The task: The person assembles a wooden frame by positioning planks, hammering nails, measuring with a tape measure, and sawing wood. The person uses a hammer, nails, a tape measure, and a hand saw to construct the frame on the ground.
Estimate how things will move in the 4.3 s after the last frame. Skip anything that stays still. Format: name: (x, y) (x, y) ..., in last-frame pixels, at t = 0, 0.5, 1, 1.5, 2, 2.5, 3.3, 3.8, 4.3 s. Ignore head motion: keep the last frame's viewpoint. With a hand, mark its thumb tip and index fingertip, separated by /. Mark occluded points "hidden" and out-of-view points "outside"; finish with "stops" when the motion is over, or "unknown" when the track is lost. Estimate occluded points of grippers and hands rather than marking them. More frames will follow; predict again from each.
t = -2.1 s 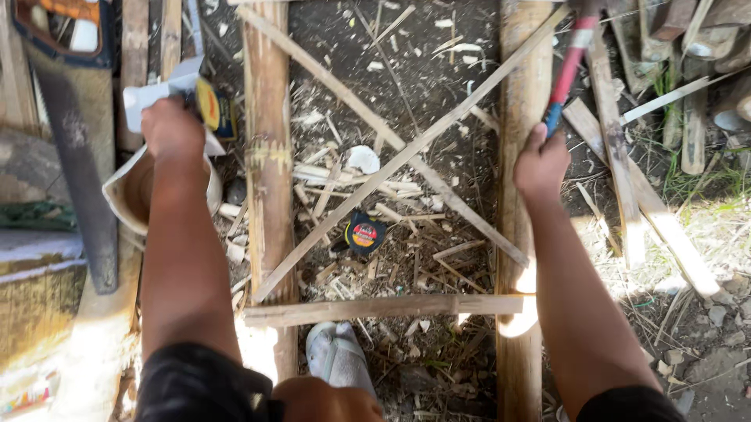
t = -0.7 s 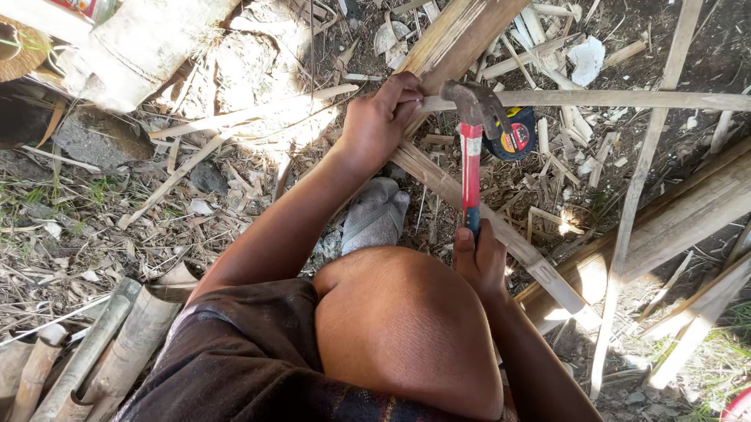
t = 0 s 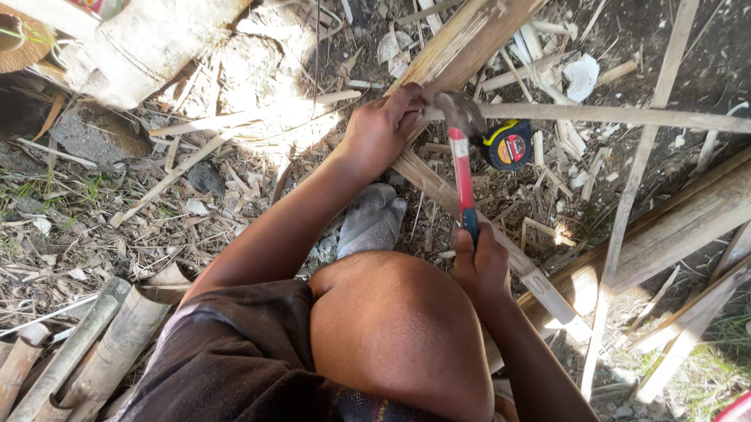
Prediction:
claw hammer with red and blue handle: (462, 173) (477, 179) (445, 176) (481, 171) (515, 224) (507, 196) stops
left hand: (419, 116)/(418, 91) (412, 119)/(404, 106) (394, 95)/(402, 90) (397, 95)/(405, 77) (590, 155)/(613, 146) outside outside outside unknown
right hand: (463, 233)/(466, 239) (467, 231)/(461, 231) (457, 239)/(466, 231) (487, 239)/(500, 238) (596, 265)/(616, 254) (568, 197)/(574, 188) (741, 88)/outside outside outside

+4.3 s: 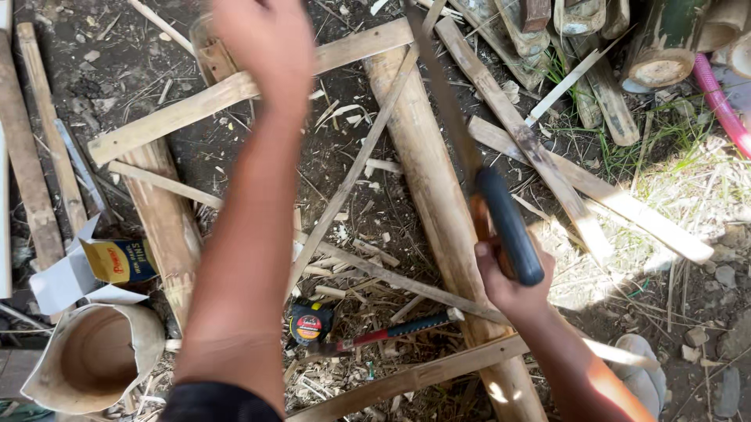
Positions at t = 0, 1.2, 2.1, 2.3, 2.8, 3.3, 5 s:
hand saw with black and orange handle: (467, 152) (455, 153) (466, 179) (432, 76) (474, 170) (531, 287) (545, 334)
right hand: (476, 250)/(487, 253) (471, 228)/(488, 199) (466, 249)/(473, 235) (441, 144)/(450, 144) (491, 271)/(495, 272) (577, 407)/(581, 401) outside/(580, 418)

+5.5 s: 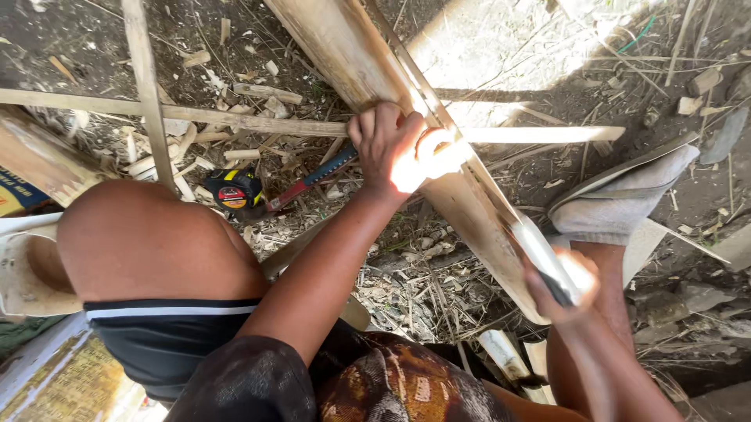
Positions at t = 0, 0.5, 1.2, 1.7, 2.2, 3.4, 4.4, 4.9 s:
hand saw with black and orange handle: (469, 158) (489, 179) (452, 143) (554, 125) outside outside stops
plastic tub of rusty nails and hinges: hidden hidden hidden hidden hidden outside (137, 208) (186, 341)
left hand: (438, 137)/(414, 126) (450, 147)/(421, 123) (449, 148)/(419, 134) (447, 142)/(428, 128) (443, 127)/(430, 117) outside outside (204, 403)/(199, 391)
right hand: (527, 277)/(529, 266) (546, 290)/(552, 276) (520, 265)/(531, 249) (598, 234)/(616, 229) (516, 4)/outside (264, 24)/(249, 5) (279, 30)/(274, 17) (248, 127)/(238, 133)

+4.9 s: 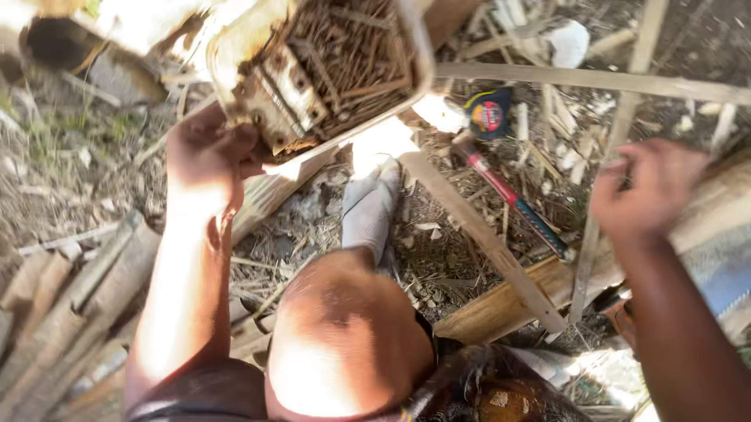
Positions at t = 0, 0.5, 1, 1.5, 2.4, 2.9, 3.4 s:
claw hammer with red and blue handle: (505, 191) (480, 191) (453, 174) (467, 152) (453, 150) (425, 160) (412, 178)
plastic tub of rusty nails and hinges: (323, 68) (266, 98) (255, 70) stops
left hand: (246, 128)/(255, 110) (232, 144)/(235, 133) (257, 85)/(251, 78) (219, 69)/(216, 71) (244, 55)/(250, 54) (300, 121)/(291, 105) (337, 118)/(338, 113)
right hand: (626, 171)/(622, 160) (480, 202)/(500, 208) (444, 195)/(468, 194) (454, 180)/(470, 190) (442, 178)/(460, 198) (415, 186)/(421, 188) (415, 220)/(419, 222)

